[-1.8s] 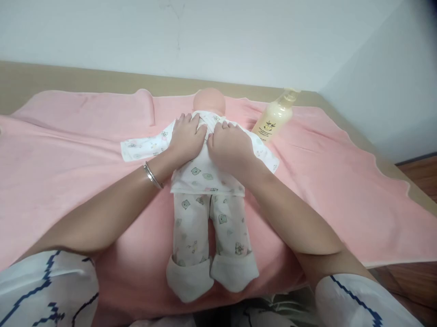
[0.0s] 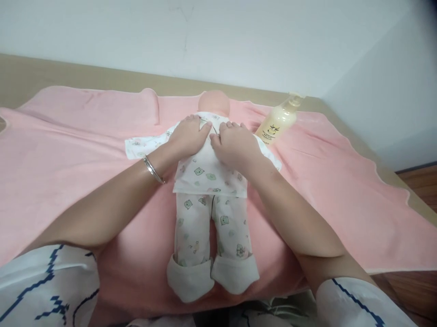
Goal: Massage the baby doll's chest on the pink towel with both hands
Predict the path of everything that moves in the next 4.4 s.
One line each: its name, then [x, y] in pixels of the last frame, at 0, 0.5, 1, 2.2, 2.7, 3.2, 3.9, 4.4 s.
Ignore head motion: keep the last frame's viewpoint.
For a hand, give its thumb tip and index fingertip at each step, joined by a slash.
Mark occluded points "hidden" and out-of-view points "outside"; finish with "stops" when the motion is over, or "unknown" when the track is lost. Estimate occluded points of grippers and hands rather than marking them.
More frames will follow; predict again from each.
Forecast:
left hand: [209, 123]/[205, 126] [213, 136]/[215, 132] [206, 124]/[205, 125] [207, 127]/[206, 126] [210, 134]/[210, 132] unknown
right hand: [215, 132]/[220, 131] [221, 122]/[220, 130] [215, 130]/[216, 125] unknown

